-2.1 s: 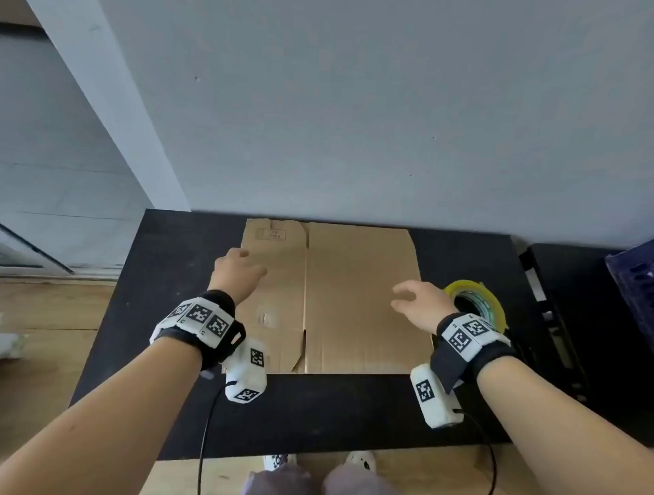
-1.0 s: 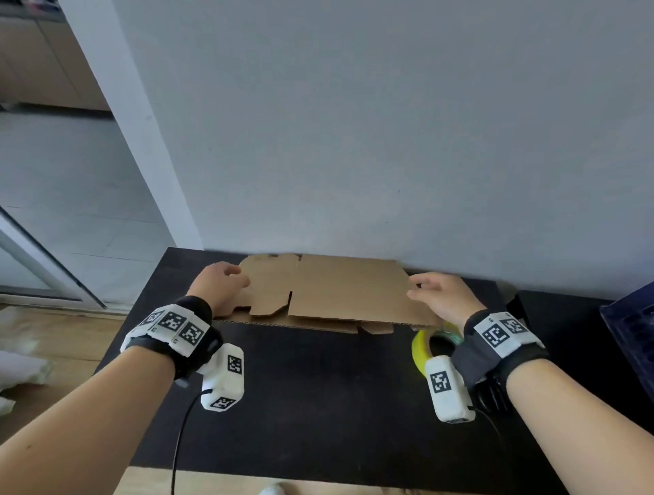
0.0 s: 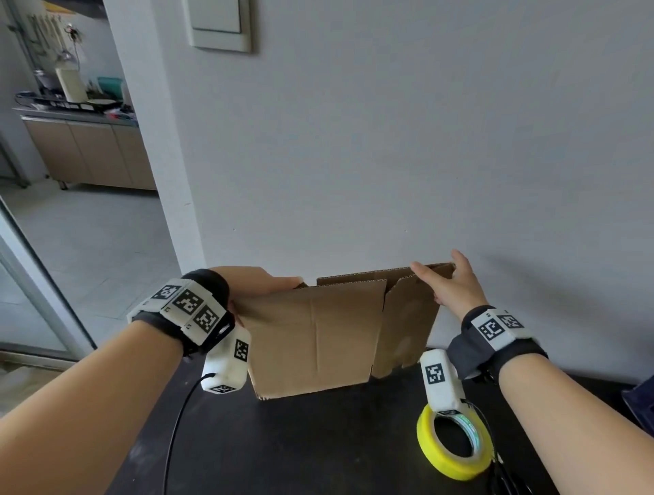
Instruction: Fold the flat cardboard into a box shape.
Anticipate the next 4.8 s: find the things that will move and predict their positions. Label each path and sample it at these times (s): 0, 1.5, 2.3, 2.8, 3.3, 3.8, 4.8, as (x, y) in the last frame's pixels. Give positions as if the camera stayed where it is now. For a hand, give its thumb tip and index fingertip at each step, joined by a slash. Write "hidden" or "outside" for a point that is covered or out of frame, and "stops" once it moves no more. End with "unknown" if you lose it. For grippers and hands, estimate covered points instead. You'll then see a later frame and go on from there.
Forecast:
brown cardboard box: (339, 329) (328, 317) (333, 334) (330, 335) stops
left hand: (303, 278)/(279, 304) (277, 271)/(270, 275) (270, 267)/(280, 257) (282, 269)/(292, 260) (296, 278)/(297, 260) (284, 265)/(295, 258) (290, 283)/(287, 266)
right hand: (407, 261)/(447, 249) (389, 310)/(400, 255) (415, 300)/(405, 289) (382, 329)/(386, 277) (392, 297)/(393, 279) (379, 339)/(370, 301) (393, 347)/(382, 303)

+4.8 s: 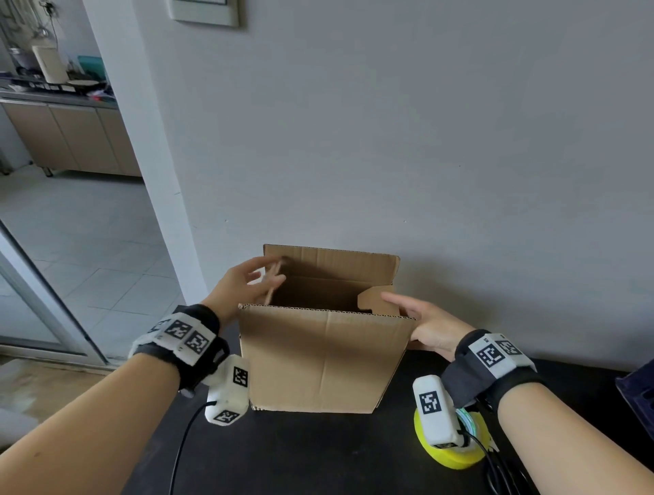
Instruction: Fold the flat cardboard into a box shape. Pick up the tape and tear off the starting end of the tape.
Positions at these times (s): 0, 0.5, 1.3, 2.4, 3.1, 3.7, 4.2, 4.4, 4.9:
brown cardboard box: (325, 329) (327, 332) (330, 334) (327, 339) (332, 345) (330, 345) (321, 335) stops
left hand: (285, 277)/(282, 259) (282, 293)/(270, 294) (254, 244)/(276, 255) (305, 304)/(278, 266) (317, 304)/(301, 273) (313, 300)/(302, 274) (388, 275)/(380, 258) (457, 300)/(454, 282) (510, 378)/(507, 375)
right hand: (392, 342)/(381, 296) (397, 339)/(381, 298) (384, 306)/(382, 307) (384, 316)/(378, 268) (381, 312)/(379, 302) (386, 318)/(379, 308) (432, 310)/(424, 290) (483, 339)/(474, 324) (537, 420)/(529, 407)

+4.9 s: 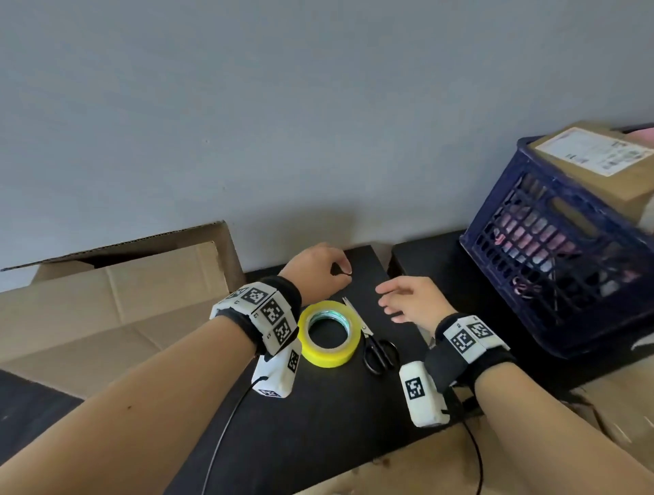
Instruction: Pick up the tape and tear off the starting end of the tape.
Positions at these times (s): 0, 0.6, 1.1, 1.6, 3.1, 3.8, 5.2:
yellow tape roll: (328, 333) (328, 333) (331, 328) (338, 278) (321, 221) (320, 218) (283, 232)
left hand: (349, 274)/(350, 271) (360, 351)/(344, 341) (351, 342)/(342, 333) (339, 254)/(340, 270) (294, 192)/(317, 163) (293, 188)/(318, 158) (272, 184)/(292, 163)
right hand: (383, 300)/(374, 292) (375, 317)/(374, 317) (380, 315)/(378, 317) (347, 272)/(348, 288) (347, 201)/(335, 206) (353, 197)/(331, 199) (321, 217)/(328, 221)

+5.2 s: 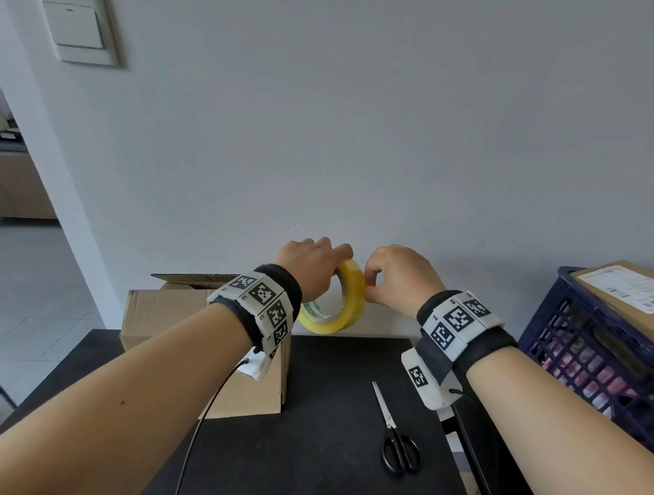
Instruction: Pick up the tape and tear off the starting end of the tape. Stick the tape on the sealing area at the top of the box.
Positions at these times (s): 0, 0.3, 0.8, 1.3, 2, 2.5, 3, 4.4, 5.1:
brown cardboard box: (194, 316) (194, 316) (194, 316) (194, 316) (194, 316) (194, 316) (194, 316) (209, 334) (198, 334)
yellow tape roll: (332, 296) (335, 295) (329, 288) (322, 288) (318, 277) (329, 270) (327, 278) (262, 263) (208, 268)
left hand: (332, 257)/(350, 246) (336, 256)/(349, 243) (324, 254)/(332, 244) (315, 257)/(323, 246) (310, 254)/(315, 248) (302, 249)/(309, 233) (299, 231)/(299, 245) (202, 302)/(177, 275) (200, 300)/(187, 277)
right hand: (362, 287)/(367, 291) (365, 285)/(372, 289) (364, 258)/(359, 247) (344, 258)/(344, 257) (352, 236)/(351, 237) (328, 274)/(343, 269) (319, 274)/(331, 267) (285, 248)/(274, 259) (198, 255)/(211, 257)

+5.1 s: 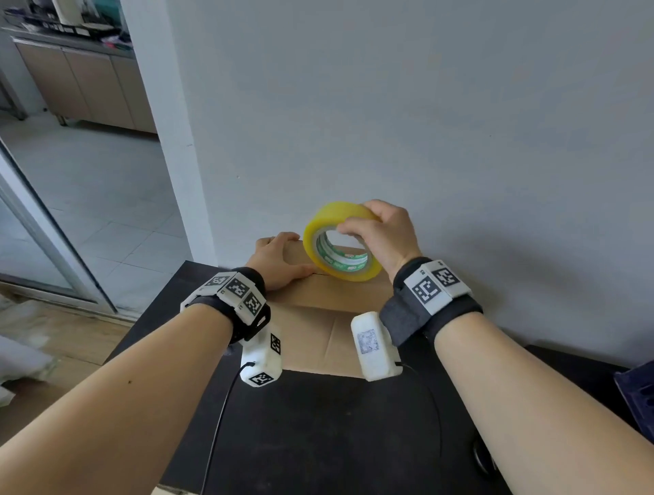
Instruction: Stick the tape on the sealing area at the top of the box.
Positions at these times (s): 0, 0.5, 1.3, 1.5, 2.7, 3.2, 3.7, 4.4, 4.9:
brown cardboard box: (322, 309) (312, 319) (312, 319) (312, 319) (312, 319) (312, 319) (312, 319) (316, 326) (319, 326)
yellow tape roll: (344, 242) (329, 246) (318, 240) (310, 239) (289, 239) (298, 242) (313, 248) stops
left hand: (316, 266)/(297, 235) (260, 193)/(278, 239) (272, 215)/(270, 236) (268, 219)/(261, 238) (251, 256)/(248, 276) (263, 265)/(258, 285) (268, 284)/(270, 299) (272, 278)/(295, 254) (313, 300)/(317, 255)
right hand: (337, 226)/(348, 229) (317, 232)/(328, 231) (298, 215)/(319, 223) (317, 196)/(311, 243) (289, 193)/(298, 231) (288, 188)/(325, 210) (311, 197)/(322, 222) (313, 197)/(325, 224) (320, 199)/(321, 238)

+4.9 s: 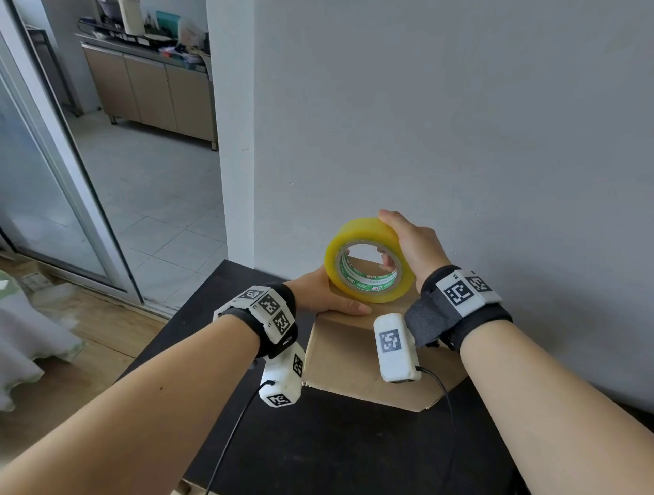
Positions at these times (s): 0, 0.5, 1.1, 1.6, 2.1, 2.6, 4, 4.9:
brown cardboard box: (370, 339) (375, 340) (388, 342) (392, 341) (400, 340) (406, 340) (420, 350) (421, 349)
yellow tape roll: (369, 260) (385, 266) (409, 273) (416, 274) (465, 292) (460, 288) (535, 327) (539, 353)
left hand: (364, 312)/(367, 267) (367, 310)/(355, 259) (383, 299)/(374, 256) (385, 307)/(367, 257) (380, 283)/(361, 256) (400, 284)/(405, 264) (408, 288)/(400, 263) (412, 292)/(401, 263)
right hand: (381, 211)/(376, 250) (386, 215)/(398, 254) (410, 215)/(422, 258) (415, 223)/(424, 266) (442, 238)/(486, 266) (440, 225)/(478, 260) (503, 275)/(553, 294) (507, 307)/(549, 323)

